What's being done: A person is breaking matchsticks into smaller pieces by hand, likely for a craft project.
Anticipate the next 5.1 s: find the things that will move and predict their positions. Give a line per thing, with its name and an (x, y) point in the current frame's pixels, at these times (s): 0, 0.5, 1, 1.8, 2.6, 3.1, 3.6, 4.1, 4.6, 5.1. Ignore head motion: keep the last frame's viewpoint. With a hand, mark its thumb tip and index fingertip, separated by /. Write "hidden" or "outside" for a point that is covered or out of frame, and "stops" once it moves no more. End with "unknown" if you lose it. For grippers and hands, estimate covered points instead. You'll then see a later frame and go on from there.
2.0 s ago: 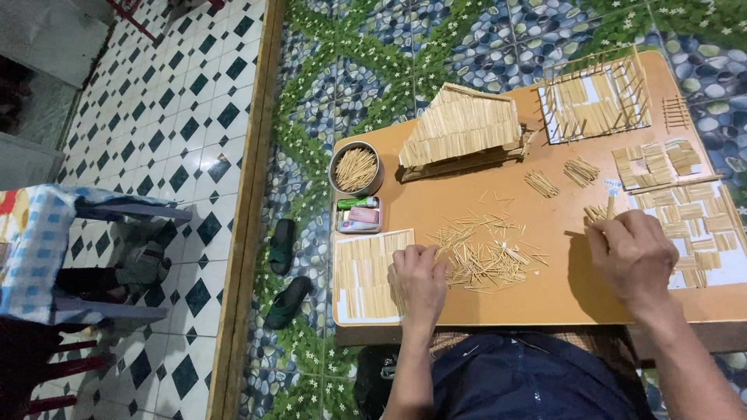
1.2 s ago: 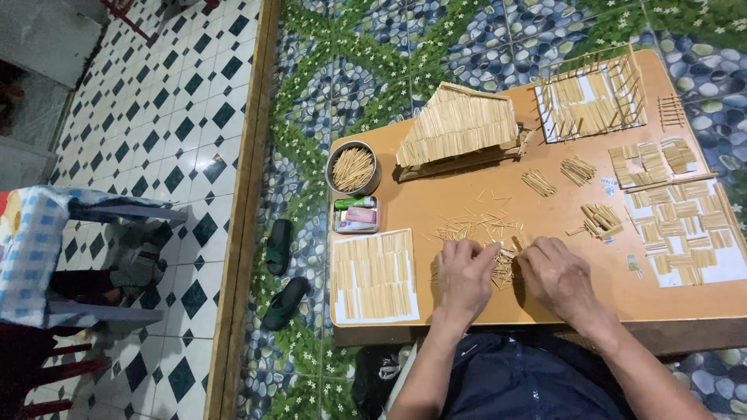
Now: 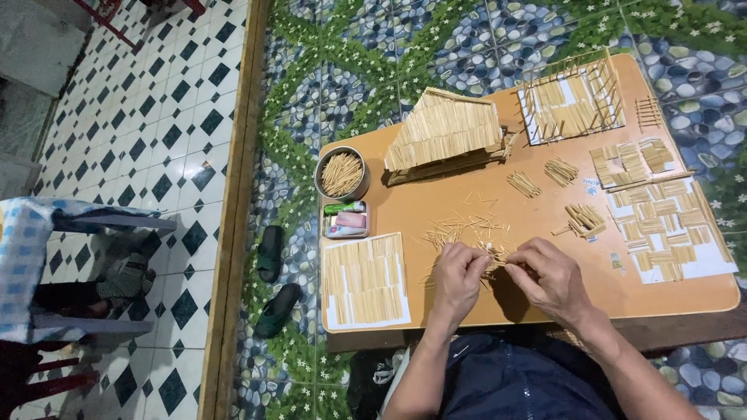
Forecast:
small flat wooden strip: hidden hidden (560, 224) (487, 262) (485, 287) (510, 230) (493, 207) (479, 198) (486, 237) (502, 231)
left hand: (486, 257)/(489, 263) (488, 256)/(489, 257) (463, 266)/(459, 254) (452, 264)/(451, 266) (451, 298)/(442, 279) (445, 263)/(434, 250) (455, 258)/(442, 243) (463, 260)/(440, 232) (467, 258)/(442, 227) (506, 297)/(490, 253)
right hand: (508, 266)/(508, 264) (517, 255)/(522, 262) (576, 235)/(576, 232) (504, 266)/(504, 267) (510, 284)/(503, 283) (526, 238)/(526, 239) (512, 213)/(513, 215) (495, 202)/(496, 204) (499, 242)/(499, 242) (521, 240)/(519, 237)

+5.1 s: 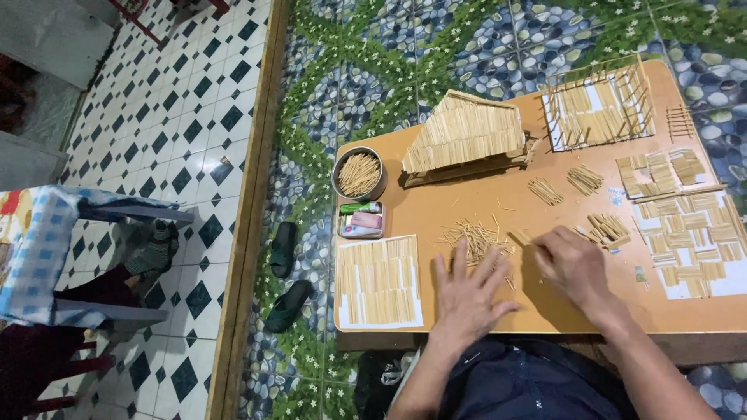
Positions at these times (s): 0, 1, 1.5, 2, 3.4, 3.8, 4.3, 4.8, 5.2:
small flat wooden strip: (519, 237) (480, 242) (482, 227) (494, 230) (486, 242) (494, 228) (480, 234) (487, 226) (488, 243)
left hand: (522, 305)/(507, 259) (473, 290)/(460, 267) (487, 286)/(469, 252) (494, 266)/(474, 237) (504, 296)/(480, 255) (497, 291)/(468, 253) (495, 285)/(463, 254) (488, 276)/(460, 252) (497, 291)/(481, 282)
right hand: (539, 247)/(537, 244) (499, 250)/(498, 249) (497, 232)/(499, 232) (510, 235)/(508, 236) (498, 241)/(501, 243) (507, 233)/(512, 237) (494, 235)/(500, 239) (506, 226)/(506, 230) (503, 239)/(504, 241)

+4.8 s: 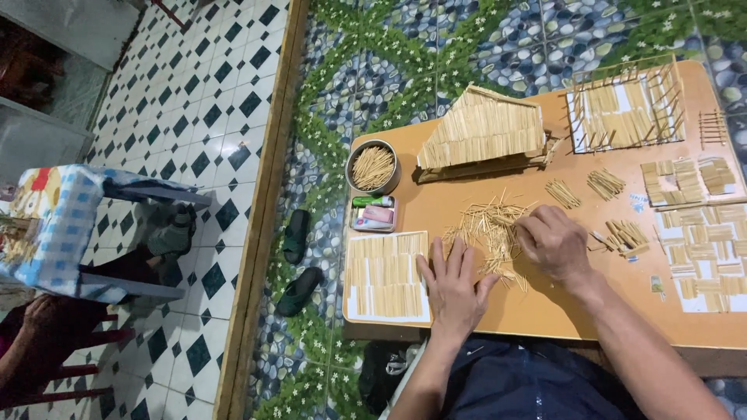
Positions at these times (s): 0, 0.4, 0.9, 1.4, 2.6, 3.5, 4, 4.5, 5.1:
small flat wooden strip: (503, 223) (503, 240) (509, 257) (506, 251) (507, 248) hidden hidden (528, 211) (540, 197)
left hand: (501, 275)/(473, 248) (510, 290)/(493, 280) (451, 268)/(452, 257) (452, 258)/(451, 256) (446, 262)/(444, 263) (491, 273)/(486, 276) (458, 259)/(457, 257) (517, 253)/(503, 223) (532, 252)/(516, 219)
right hand: (523, 224)/(523, 228) (519, 236)/(520, 238) (525, 254)/(525, 257) (525, 250)/(525, 254) (529, 250)/(524, 248) (513, 262)/(523, 271) (564, 190)/(571, 194) (538, 217)/(536, 219) (544, 207)/(549, 202)

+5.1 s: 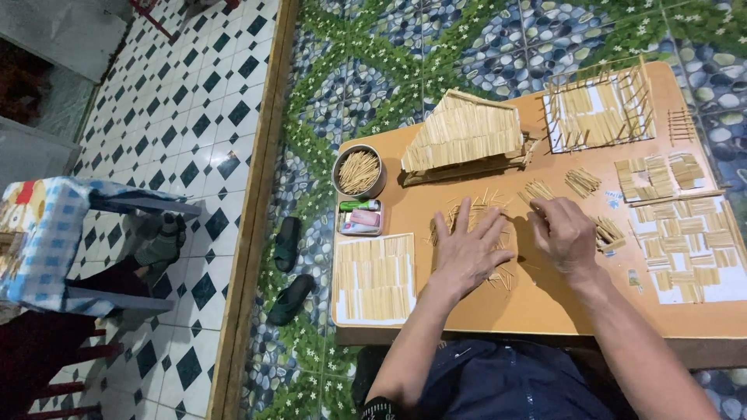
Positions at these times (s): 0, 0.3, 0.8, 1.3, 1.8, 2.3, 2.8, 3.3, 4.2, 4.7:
small flat wooden strip: (524, 198) (517, 201) (508, 209) stops
left hand: (517, 253)/(502, 221) (472, 240)/(463, 214) (477, 245)/(461, 213) (481, 263)/(465, 230) (474, 288)/(458, 251) (465, 271)/(451, 233) (435, 215)/(431, 216) (445, 237)/(441, 216) (474, 290)/(465, 250) (479, 293)/(465, 248)
right hand: (528, 208)/(533, 203) (525, 211)/(526, 206) (522, 213)/(522, 217) stops

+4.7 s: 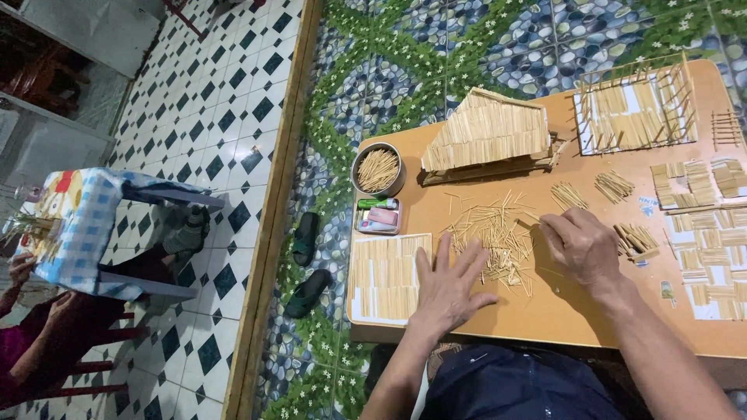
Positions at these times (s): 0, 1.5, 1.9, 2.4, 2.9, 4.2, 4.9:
left hand: (498, 297)/(484, 250) (514, 329)/(500, 281) (506, 314)/(489, 267) (473, 296)/(451, 256) (457, 290)/(430, 254) (513, 286)/(497, 242) (502, 275)/(490, 239)

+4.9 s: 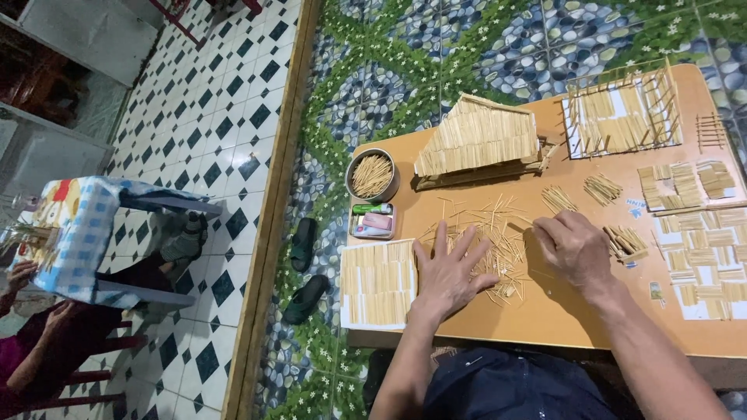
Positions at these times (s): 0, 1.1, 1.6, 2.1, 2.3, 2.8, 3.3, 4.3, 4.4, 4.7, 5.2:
small flat wooden strip: (523, 218) (516, 233) (517, 230) (501, 256) hidden hidden hidden (524, 306) (509, 282) (500, 245) hidden
pile of loose matchsticks: (487, 247) (490, 249) (492, 249) (485, 245) (485, 245) (485, 245) (485, 245) (485, 245) (484, 247) (478, 235) (484, 230)
left hand: (497, 278)/(486, 242) (479, 258)/(489, 241) (485, 243)/(481, 242) (490, 261)/(488, 261) (499, 274)/(494, 276) (505, 276)/(496, 255) (478, 306)/(475, 285) (489, 327)/(481, 307) (497, 323)/(484, 298) (496, 302)/(480, 268) (515, 316)/(495, 270)
right hand: (541, 225)/(539, 225) (537, 230)/(535, 236) (536, 230)/(537, 233) (515, 258)/(515, 261) (515, 271)/(521, 276) (576, 212)/(583, 222) (585, 254)/(581, 248) (551, 303)/(535, 305) (534, 285)/(526, 282) (520, 249)/(519, 246) (531, 257)/(532, 257)

